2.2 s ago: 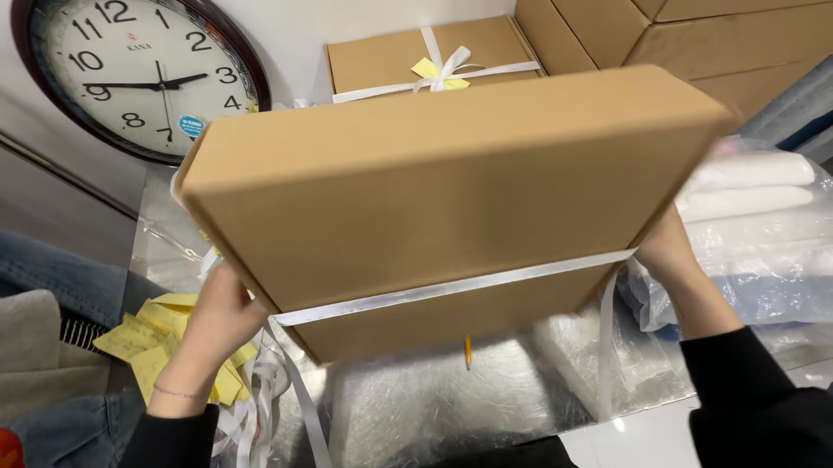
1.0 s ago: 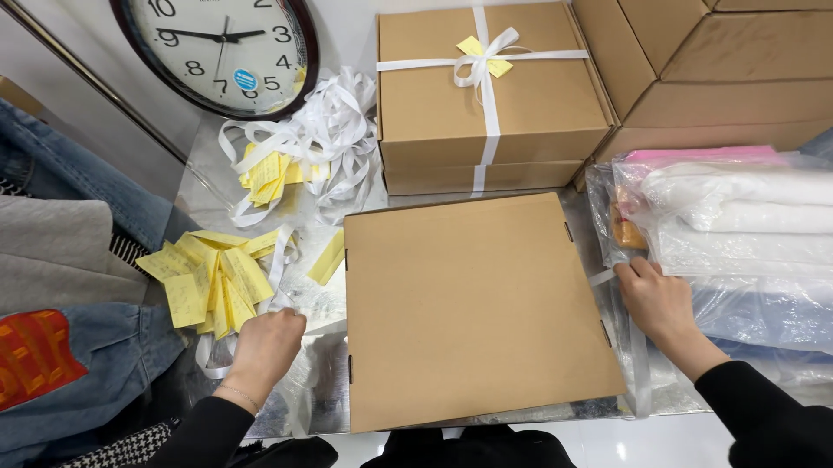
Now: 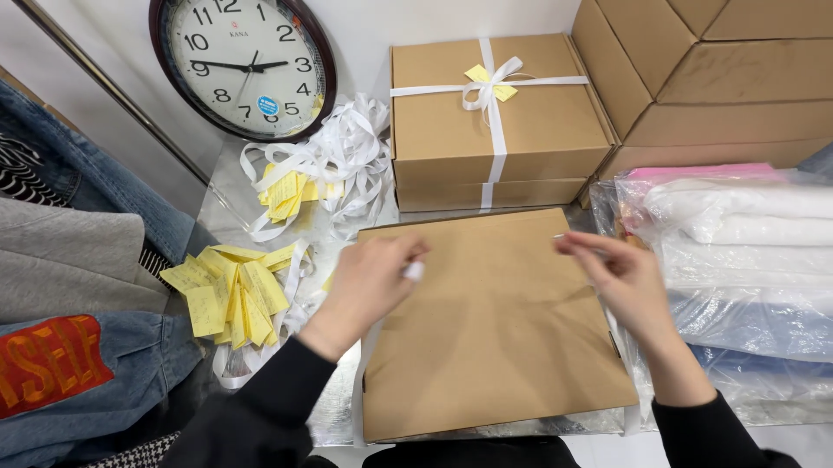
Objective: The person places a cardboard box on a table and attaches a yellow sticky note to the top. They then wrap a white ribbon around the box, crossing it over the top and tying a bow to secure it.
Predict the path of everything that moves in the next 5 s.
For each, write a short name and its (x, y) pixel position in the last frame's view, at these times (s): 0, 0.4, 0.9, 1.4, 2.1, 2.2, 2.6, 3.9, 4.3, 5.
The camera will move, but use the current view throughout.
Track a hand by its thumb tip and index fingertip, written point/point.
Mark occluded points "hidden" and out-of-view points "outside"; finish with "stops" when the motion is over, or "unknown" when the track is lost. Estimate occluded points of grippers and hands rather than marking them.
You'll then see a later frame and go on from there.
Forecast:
long white ribbon: (414, 270) (467, 271) (489, 264) (491, 263) (482, 282) (483, 291) (467, 301) (496, 297) (493, 305) (472, 300)
left hand: (406, 269)/(415, 253) (516, 239)/(529, 223) (532, 251)/(529, 268) (487, 199)/(497, 209) (211, 448)/(208, 421) outside outside (474, 311)/(480, 327) (460, 308)/(466, 316) (486, 357)/(502, 360)
right hand: (579, 246)/(572, 229) (500, 254)/(487, 250) (509, 229)/(512, 266) (503, 229)/(499, 239) (713, 117)/(700, 141) (726, 104)/(713, 127) unknown

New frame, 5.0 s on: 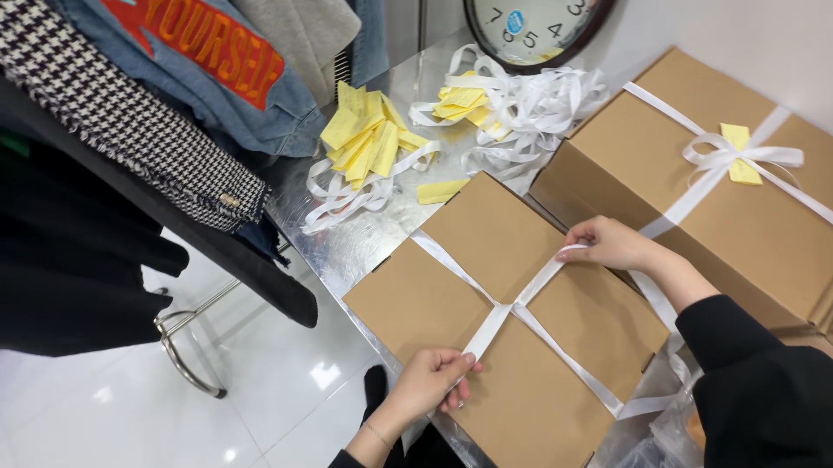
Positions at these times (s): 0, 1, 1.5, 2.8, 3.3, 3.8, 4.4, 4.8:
long white ribbon: (508, 307) (505, 317) (507, 311) (499, 321) (499, 321) (510, 326) (517, 311) (506, 313)
left hand: (471, 353)/(481, 371) (445, 400)/(458, 414) (402, 409)/(401, 405) (407, 232)/(428, 228) (400, 242)/(410, 227) (499, 343)/(479, 339) (501, 323)/(507, 334) (491, 325)/(497, 342)
right hand: (556, 256)/(565, 262) (575, 251)/(576, 254) (588, 244)/(585, 234) (609, 423)/(616, 402) (629, 385)/(645, 360) (543, 335)/(551, 320) (538, 272)/(547, 276) (537, 265)/(548, 269)

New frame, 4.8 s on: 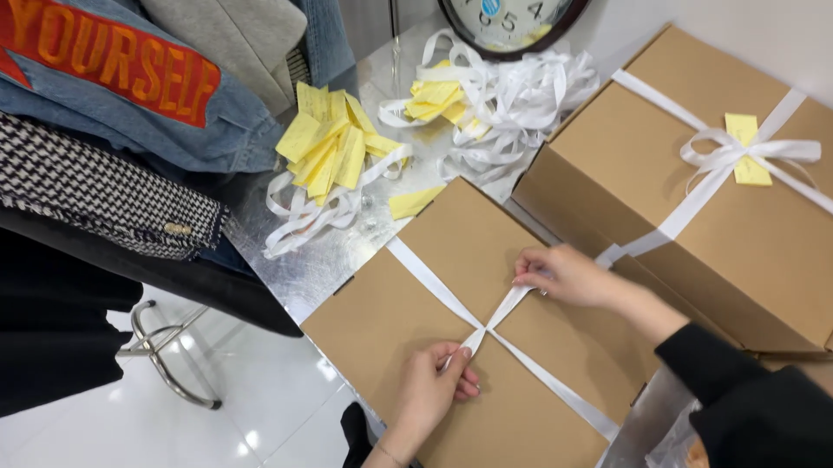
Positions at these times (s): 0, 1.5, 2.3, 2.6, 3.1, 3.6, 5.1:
flat brown cardboard box: (484, 331) (484, 331) (496, 332) (483, 246) (456, 394) (461, 369) (457, 338)
long white ribbon: (485, 329) (487, 323) (526, 347) (529, 357) (486, 355) (486, 355) (488, 341)
left hand: (466, 348)/(472, 368) (386, 431)/(397, 445) (372, 420)/(373, 418) (282, 360)/(304, 338) (306, 307)/(326, 311) (321, 318)/(358, 311) (511, 204)/(491, 219)
right hand: (517, 276)/(529, 279) (548, 244)/(544, 249) (602, 257)/(595, 241) outside/(819, 194) (635, 408)/(614, 401) (616, 397)/(611, 392) outside

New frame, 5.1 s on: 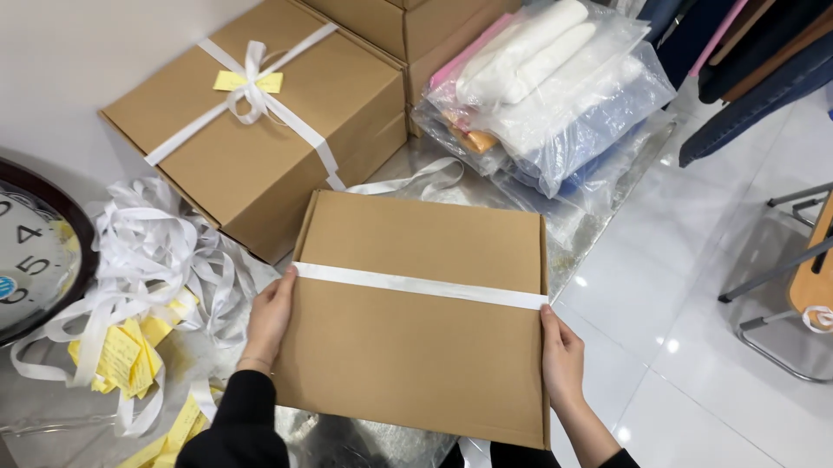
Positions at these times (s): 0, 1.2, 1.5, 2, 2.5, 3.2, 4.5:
flat brown cardboard box: (419, 312) (432, 316) (433, 315) (446, 313) (440, 325) (430, 294) (430, 294)
long white ribbon: (419, 285) (413, 262) (417, 272) (450, 303) (454, 326) (426, 288) (356, 268)
left hand: (289, 264)/(302, 284) (517, 403)/(491, 389) (513, 406)/(493, 406) outside (349, 435)/outside outside (299, 192)/(293, 199)
right hand: (546, 305)/(534, 334) (565, 343)/(562, 326) (557, 364)/(550, 342) (557, 362)/(550, 348) (522, 217)/(518, 205) (440, 150)/(449, 150) (340, 223)/(362, 219)

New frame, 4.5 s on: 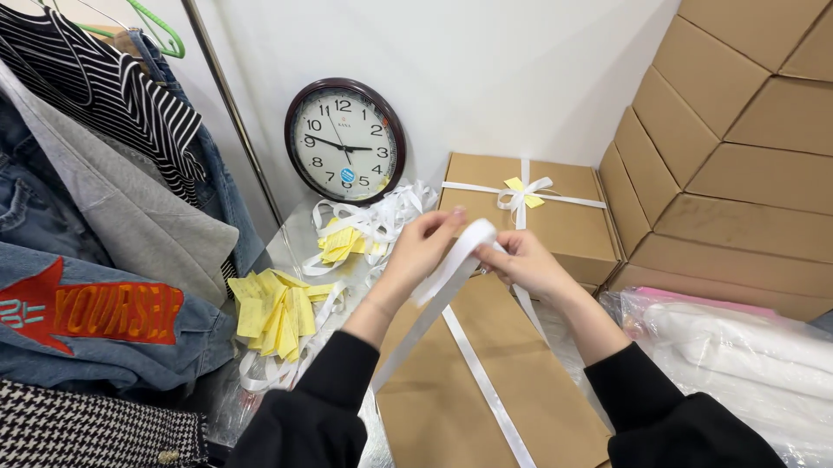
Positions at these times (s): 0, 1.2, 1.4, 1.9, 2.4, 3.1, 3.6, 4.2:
long white ribbon: (456, 279) (471, 367) (470, 359) (474, 359) (466, 345) (468, 352) (466, 356) (475, 338)
left hand: (470, 223)/(467, 229) (418, 374)/(415, 389) (437, 372)/(437, 384) (465, 356)/(462, 368) (454, 348)/(448, 350) (524, 377)/(511, 344) (521, 373)/(512, 345) (529, 342)/(516, 353)
right hand: (471, 254)/(481, 263) (513, 340)/(513, 323) (506, 344)/(504, 335) (509, 351)/(513, 349) (590, 295)/(594, 293) (581, 282)/(578, 280) (573, 349)/(580, 364) (522, 284)/(517, 298)

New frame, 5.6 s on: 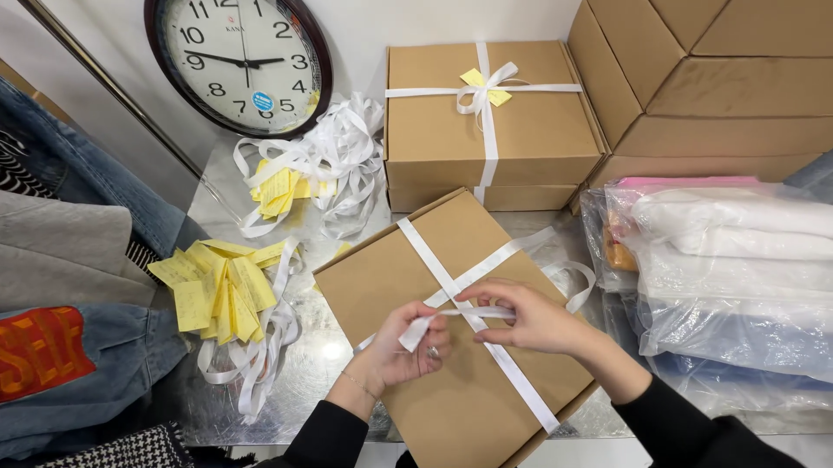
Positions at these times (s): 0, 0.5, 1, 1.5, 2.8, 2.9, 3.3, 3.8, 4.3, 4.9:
left hand: (437, 315)/(432, 330) (480, 303)/(473, 300) (435, 343)/(441, 340) (442, 327)/(440, 322) (360, 373)/(342, 377) (349, 375)/(338, 375) (352, 373)/(360, 364) (339, 386)/(365, 379) (294, 331)/(298, 331) (325, 366)/(328, 363)
right hand: (475, 329)/(459, 298) (494, 290)/(490, 306) (545, 271)/(558, 284) (507, 287)/(515, 299) (531, 232)/(526, 243) (535, 238)/(531, 251) (547, 266)/(531, 266) (547, 255)/(530, 266) (543, 230)/(541, 252) (552, 254)/(543, 267)

